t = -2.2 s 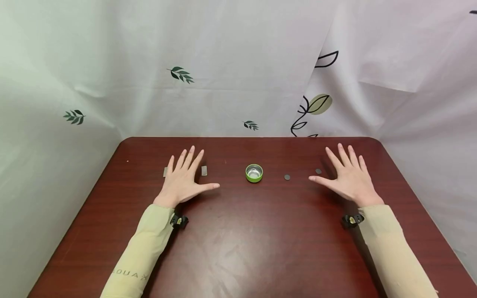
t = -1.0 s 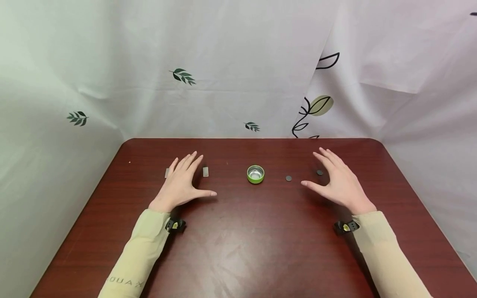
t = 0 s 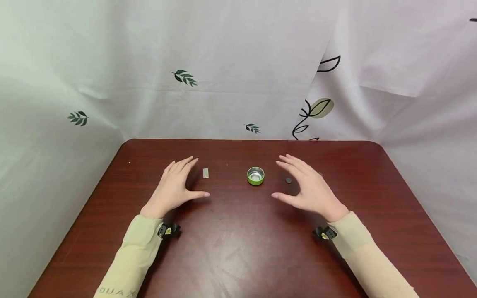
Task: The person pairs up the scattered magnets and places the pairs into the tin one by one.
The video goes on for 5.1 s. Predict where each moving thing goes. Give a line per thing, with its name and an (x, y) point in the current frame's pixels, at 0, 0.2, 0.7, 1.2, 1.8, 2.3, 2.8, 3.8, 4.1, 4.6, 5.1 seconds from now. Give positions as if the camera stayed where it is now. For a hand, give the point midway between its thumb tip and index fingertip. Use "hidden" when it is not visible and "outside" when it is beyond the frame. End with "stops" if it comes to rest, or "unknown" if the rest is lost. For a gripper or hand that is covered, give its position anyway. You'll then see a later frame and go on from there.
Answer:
rectangular silver magnet: (168, 174) (168, 174) (168, 174) (168, 174) (168, 174) (168, 173) (169, 175) (187, 181) (191, 183) stops
rectangular silver magnet: (206, 173) (206, 173) (206, 173) (206, 173) (206, 173) (206, 173) (205, 173) (204, 181) stops
left hand: (198, 177) (195, 178) (189, 178) (179, 174) (163, 173) (163, 175) (163, 175) (184, 183) (186, 184) stops
right hand: (273, 179) (263, 182) (234, 187) (215, 177) (202, 172) (200, 172) (199, 172) (197, 182) stops

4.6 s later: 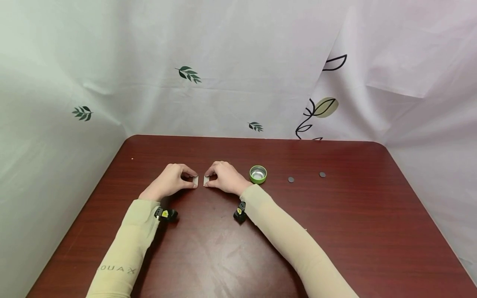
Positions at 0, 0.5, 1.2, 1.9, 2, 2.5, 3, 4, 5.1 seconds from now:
left hand: (191, 182) (192, 182) (192, 182) (196, 183) (196, 182) (198, 183) (198, 183) (200, 184) (202, 184)
right hand: (199, 182) (200, 182) (204, 171) (229, 163) (234, 161) (252, 162) (259, 167) (255, 175) (256, 180)

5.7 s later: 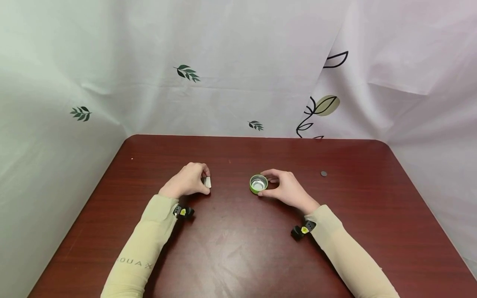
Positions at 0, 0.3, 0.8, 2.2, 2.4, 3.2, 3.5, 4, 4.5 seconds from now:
rectangular silver magnet: (205, 182) (205, 182) (205, 182) (210, 183) (210, 183) (216, 182) (218, 181) (226, 183) (232, 183)
rectangular silver magnet: (209, 182) (209, 182) (209, 182) (213, 183) (213, 183) (221, 181) (224, 181) (232, 182) (238, 182)
left hand: (202, 185) (203, 185) (202, 184) (206, 186) (207, 186) (214, 183) (218, 184) (227, 184) (233, 185)

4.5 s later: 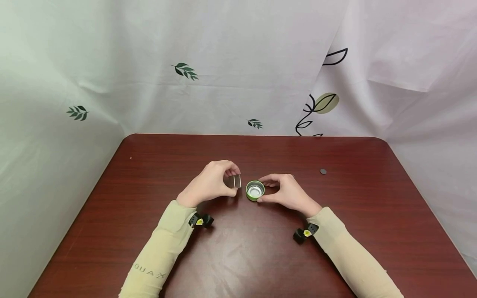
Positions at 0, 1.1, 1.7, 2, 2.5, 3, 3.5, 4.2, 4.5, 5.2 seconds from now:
rectangular silver magnet: (232, 182) (245, 183) (248, 185) (246, 186) (248, 186) (248, 188) hidden hidden hidden hidden
rectangular silver magnet: (238, 181) (250, 183) (253, 185) (252, 186) (253, 186) (254, 188) hidden hidden hidden hidden
small round green tin: (255, 190) (255, 190) (253, 190) (252, 190) (252, 191) (252, 191) (237, 189) (240, 190) (248, 189) (252, 189)
left hand: (233, 184) (247, 186) (252, 189) (250, 189) (251, 190) (249, 190) (247, 187) (242, 193) (249, 192) (252, 192)

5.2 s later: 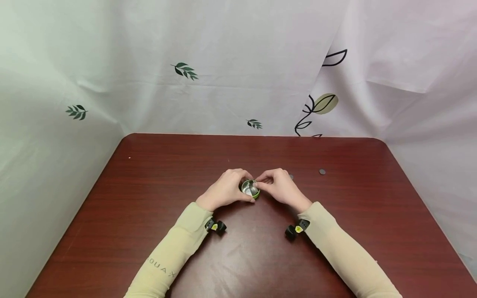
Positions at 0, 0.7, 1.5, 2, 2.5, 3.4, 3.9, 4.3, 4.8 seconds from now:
left hand: (251, 192) (250, 192) (257, 186) (270, 186) (281, 186) (294, 183) (296, 177) (293, 179) (293, 182)
right hand: (251, 185) (253, 183) (280, 171) (293, 169) (305, 168) (323, 165) (324, 164) (324, 169) (320, 175)

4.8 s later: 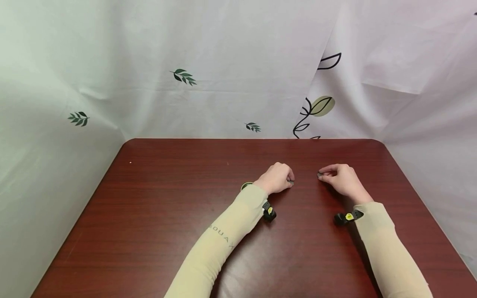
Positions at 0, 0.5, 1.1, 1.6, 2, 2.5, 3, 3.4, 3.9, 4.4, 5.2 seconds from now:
dark round magnet: (320, 175) (310, 180) (301, 183) (297, 183) (297, 184) (297, 184) (297, 185) (295, 186) stops
left hand: (292, 184) (292, 186) (292, 186) (292, 186) (291, 186) (290, 185) (289, 186) (289, 186) (279, 178) (262, 178) (248, 192)
right hand: (318, 176) (309, 183) (300, 185) (297, 185) (296, 185) (296, 185) (297, 187) (294, 188) (288, 186) (287, 187) (291, 188)

